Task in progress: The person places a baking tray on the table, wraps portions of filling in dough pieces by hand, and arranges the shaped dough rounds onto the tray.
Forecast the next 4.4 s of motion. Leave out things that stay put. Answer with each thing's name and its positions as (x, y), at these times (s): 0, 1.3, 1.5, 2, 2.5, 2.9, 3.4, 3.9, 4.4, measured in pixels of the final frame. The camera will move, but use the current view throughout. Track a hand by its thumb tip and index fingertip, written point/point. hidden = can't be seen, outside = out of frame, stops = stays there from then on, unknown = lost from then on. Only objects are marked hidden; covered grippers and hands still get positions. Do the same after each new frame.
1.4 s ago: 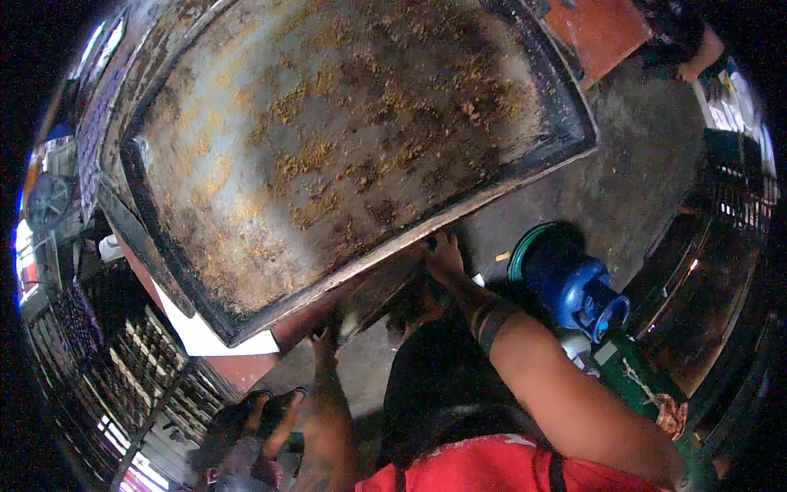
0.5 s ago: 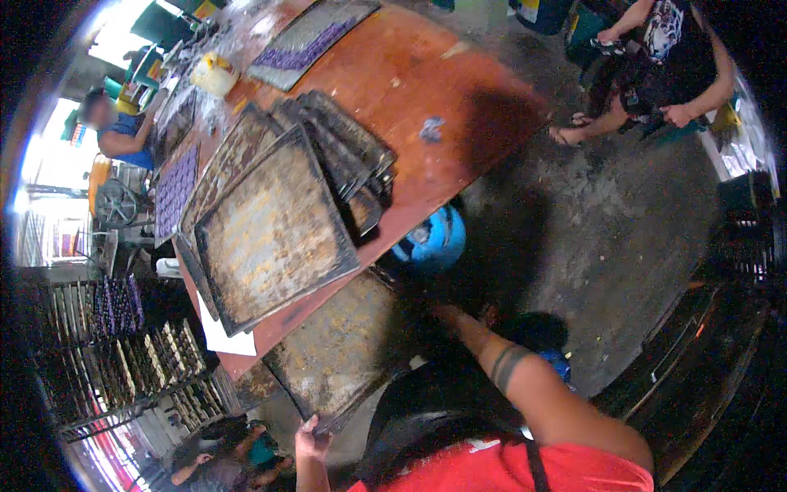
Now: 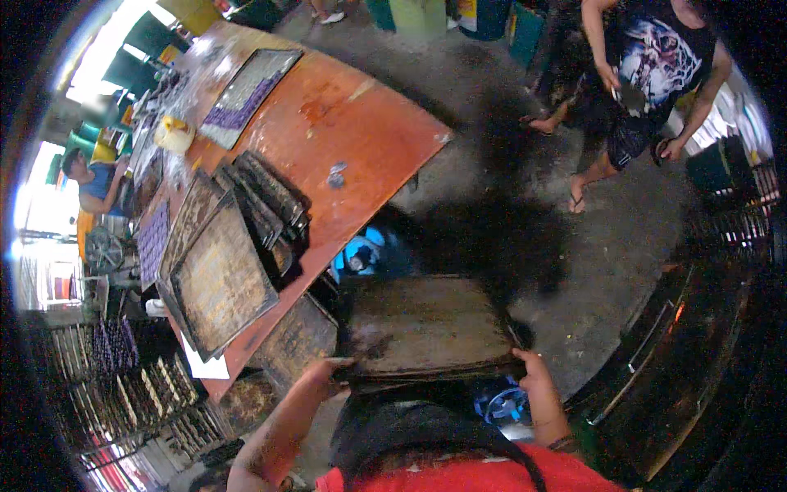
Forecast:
stack of dark baking trays: (424, 327) (523, 55) (489, 30) (392, 2) (318, 4) (275, 22) (248, 68) (229, 66) (230, 70)
left hand: (347, 369)/(357, 370) (458, 70)/(457, 78) (438, 51)/(443, 57) (365, 21)/(370, 25) (311, 17)/(312, 29) (278, 30)/(278, 39) (231, 118)/(228, 128) (234, 72)/(225, 91) (260, 57)/(259, 73)
right hand: (511, 351)/(508, 347) (608, 101)/(611, 102) (572, 53)/(575, 61) outside outside outside (303, 25)/(307, 32) (259, 32)/(263, 34) (239, 52)/(236, 58)

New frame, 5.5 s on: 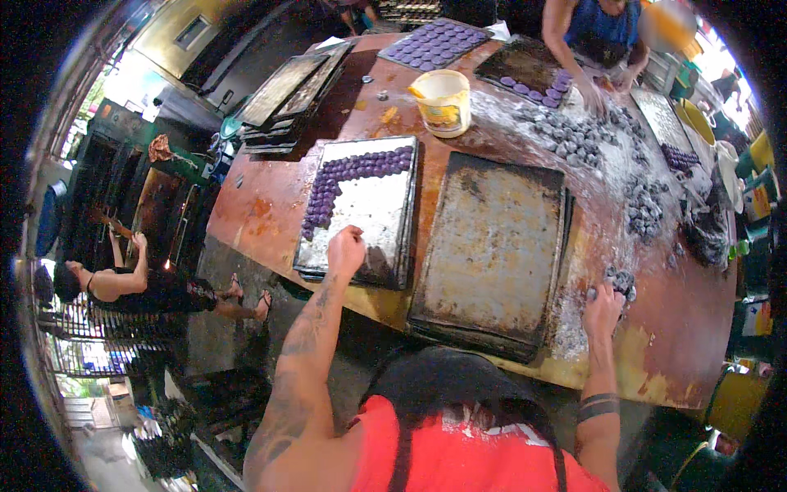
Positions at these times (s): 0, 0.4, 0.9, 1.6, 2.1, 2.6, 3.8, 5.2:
purple dough piece: (607, 287) (603, 343) (478, 266) (535, 258) (532, 285) (539, 322) hidden (533, 327)
purple dough piece: hidden hidden hidden hidden hidden hidden (505, 279) (524, 284)
dark purple filling ball: hidden (321, 211) (475, 266) hidden hidden hidden hidden hidden
left hand: (359, 240)/(359, 234) (331, 221)/(332, 212) (472, 272)/(474, 260) (521, 268)/(522, 251) (530, 278)/(541, 268) (512, 307)/(524, 275) (417, 250)/(419, 246) (513, 276)/(530, 270)
right hand: (591, 297)/(597, 286) (616, 331)/(614, 334) (488, 276)/(489, 267) (538, 259)/(539, 249) (515, 286)/(523, 266) (536, 322)/(545, 312) (502, 283)/(507, 271) (503, 278)/(518, 262)

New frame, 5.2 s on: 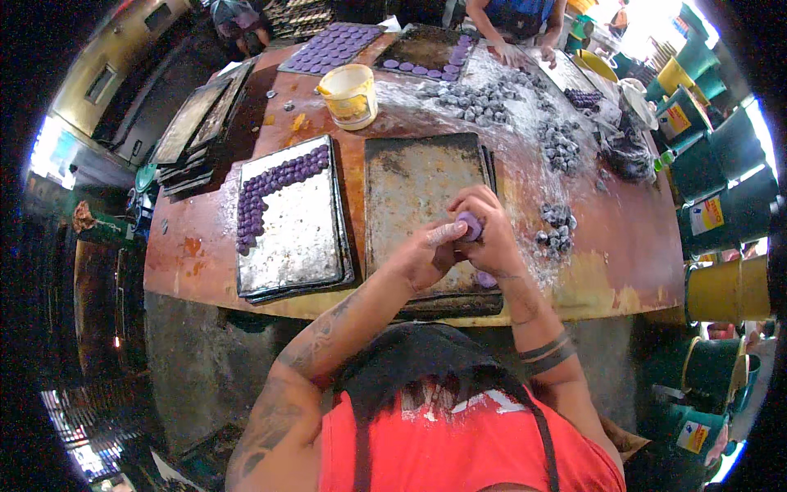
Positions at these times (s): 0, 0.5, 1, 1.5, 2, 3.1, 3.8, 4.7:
purple dough piece: (469, 226) (494, 254) (485, 256) stops
purple dough piece: hidden hidden (543, 223) (526, 270) (397, 228) (507, 230) (477, 237) (481, 233)
dark purple filling ball: hidden hidden hidden (245, 247) (396, 233) hidden hidden hidden
left hand: (454, 229)/(468, 221) (466, 264)/(456, 240) (349, 252)/(348, 246) (251, 246)/(242, 245) (405, 233)/(401, 221) (489, 239)/(495, 233) (412, 269)/(415, 254) (348, 227)/(348, 222)
right hand: (445, 234)/(454, 214) (493, 253)/(496, 246) (531, 237)/(531, 224) (522, 272)/(520, 272) (405, 236)/(404, 217) (478, 245)/(485, 224) (482, 255)/(482, 229) (507, 236)/(509, 219)

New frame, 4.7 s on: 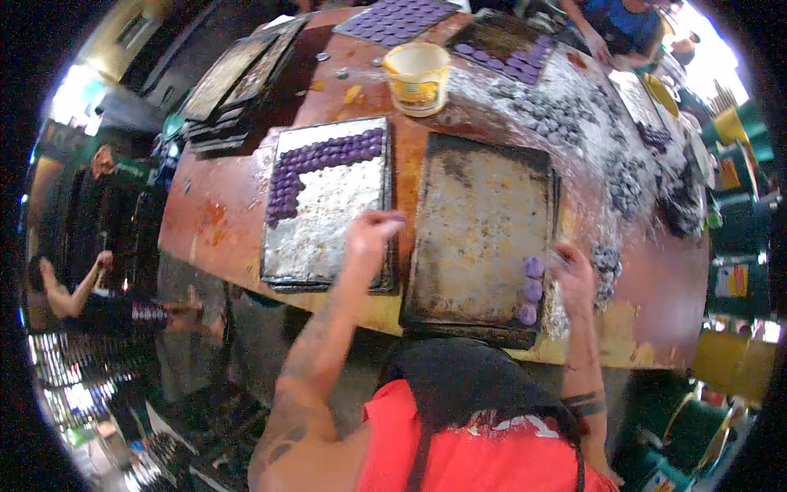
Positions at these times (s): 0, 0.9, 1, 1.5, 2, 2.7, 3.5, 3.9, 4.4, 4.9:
purple dough piece: (559, 256) (536, 242) (525, 243) (539, 259) (534, 244) stops
purple dough piece: hidden hidden hidden hidden hidden (588, 260) (602, 304) (504, 248) (539, 247) (539, 259)
dark purple filling ball: hidden hidden hidden hidden hidden hidden (361, 221) (494, 247) hidden hidden
left hand: (383, 227)/(383, 221) (513, 244)/(513, 228) (510, 234)/(512, 224) (528, 262)/(534, 259) (476, 283)/(483, 268) (411, 252)/(410, 242) (373, 223)/(370, 213) (493, 248)/(493, 237) (514, 240)/(515, 232) (521, 248)/(526, 238)
right hand: (549, 267)/(554, 249) (536, 245)/(536, 232) (532, 250)/(529, 236) (516, 260)/(525, 245) (535, 239)/(538, 233) (574, 264)/(586, 255) (598, 300)/(596, 300) (507, 256)/(507, 240) (530, 245)/(531, 231) (519, 254)/(522, 234)

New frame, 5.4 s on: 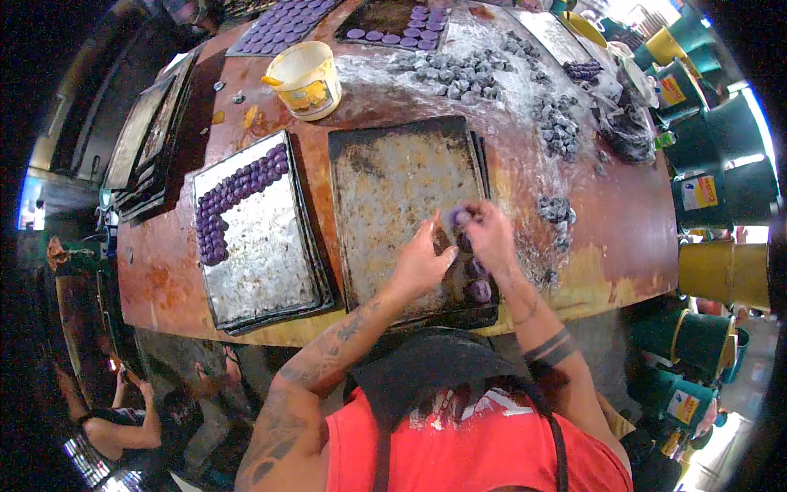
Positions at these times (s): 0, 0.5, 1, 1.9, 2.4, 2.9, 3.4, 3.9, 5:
purple dough piece: (461, 218) (468, 195) stops
purple dough piece: hidden hidden (565, 227) (439, 231) (438, 209) (447, 223) (468, 167) (462, 168) (462, 168)
purple dough piece: hidden hidden hidden hidden hidden hidden hidden (567, 203) (420, 226)
dark purple filling ball: hidden hidden (203, 268) (432, 231) hidden hidden hidden hidden hidden
left hand: (451, 246)/(442, 220) (403, 258)/(403, 245) (225, 257)/(215, 257) (433, 231)/(432, 218) (432, 212)/(430, 198) (438, 221)/(442, 215) (426, 236)/(417, 204) (311, 234)/(309, 223) (402, 235)/(399, 218)
right hand: (461, 215)/(464, 209) (487, 192)/(489, 184) (559, 219)/(556, 215) (442, 236)/(438, 215) (450, 227)/(448, 207) (434, 238)/(438, 212) (473, 169)/(479, 151) (557, 204)/(561, 194) (413, 237)/(412, 214)

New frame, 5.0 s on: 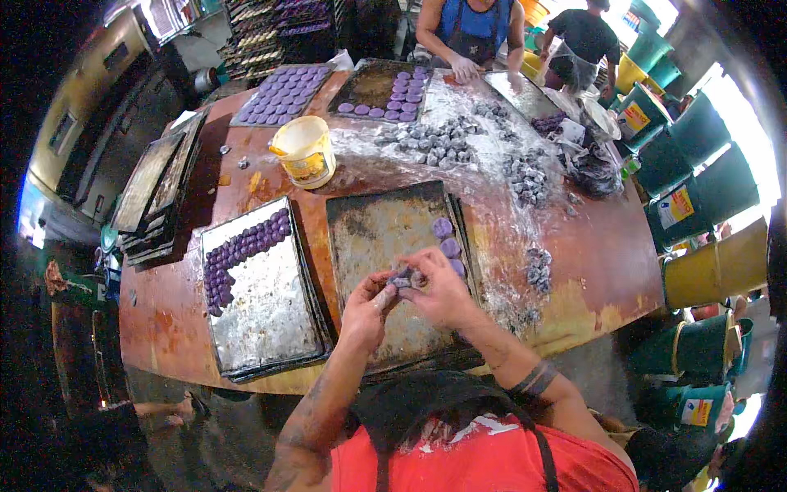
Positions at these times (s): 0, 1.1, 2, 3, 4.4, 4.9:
silver tray of purple filling balls: (259, 287) (259, 287) (259, 287) (260, 305) (291, 318) (291, 318)
purple dough piece: (408, 278) (429, 283) (436, 207) stops
left hand: (394, 288)/(390, 273) (424, 278)/(434, 269) (357, 305)/(350, 290) (331, 373)/(318, 353) (425, 306)/(420, 289) (435, 305)/(431, 293)
right hand: (403, 288)/(401, 267) (425, 294)/(413, 273) (441, 206)/(445, 191) (509, 247)/(516, 234) (433, 310)/(431, 290) (446, 300)/(443, 291)

